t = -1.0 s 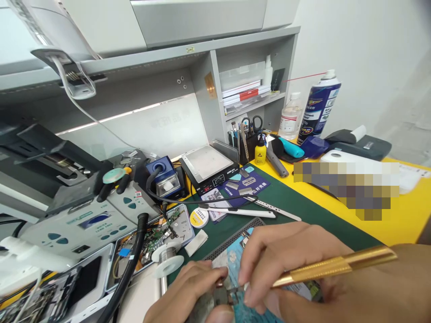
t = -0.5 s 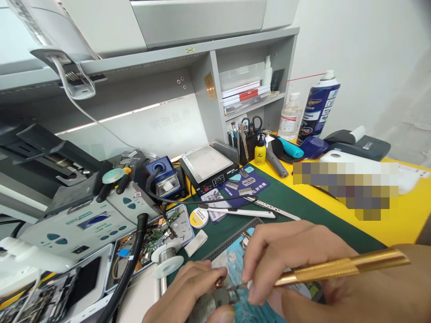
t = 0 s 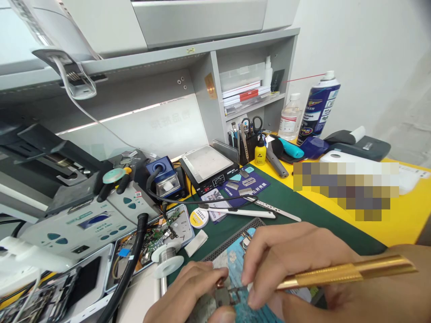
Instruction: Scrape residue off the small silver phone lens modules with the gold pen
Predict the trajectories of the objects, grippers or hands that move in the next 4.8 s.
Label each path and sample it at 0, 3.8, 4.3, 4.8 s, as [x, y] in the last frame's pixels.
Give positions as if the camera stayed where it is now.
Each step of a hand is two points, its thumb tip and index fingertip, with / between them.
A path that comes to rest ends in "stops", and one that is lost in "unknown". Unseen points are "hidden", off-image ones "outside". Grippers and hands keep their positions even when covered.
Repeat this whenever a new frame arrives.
gold pen scraper: [335, 274] [266, 216] [273, 225] [281, 237]
small silver phone lens module: hidden [195, 259] [197, 261] [203, 263]
right hand: [262, 292]/[252, 319] [247, 235]/[237, 225] [270, 248]/[254, 235] [279, 236]/[265, 228]

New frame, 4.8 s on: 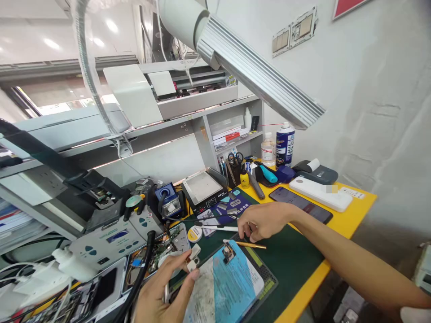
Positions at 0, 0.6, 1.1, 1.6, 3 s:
small silver phone lens module: [193, 257] [206, 274] [210, 281] [212, 283] [188, 258]
thin flat metal tool: hidden [249, 227] [249, 227] [249, 227] [247, 210]
left hand: [193, 269]/[192, 254] [206, 285]/[207, 262] [209, 290]/[208, 258] [212, 293]/[214, 275] [186, 273]/[183, 257]
right hand: [249, 244]/[241, 239] [215, 283]/[205, 269] [221, 285]/[213, 278] [223, 289]/[214, 283] [233, 200]/[231, 195]

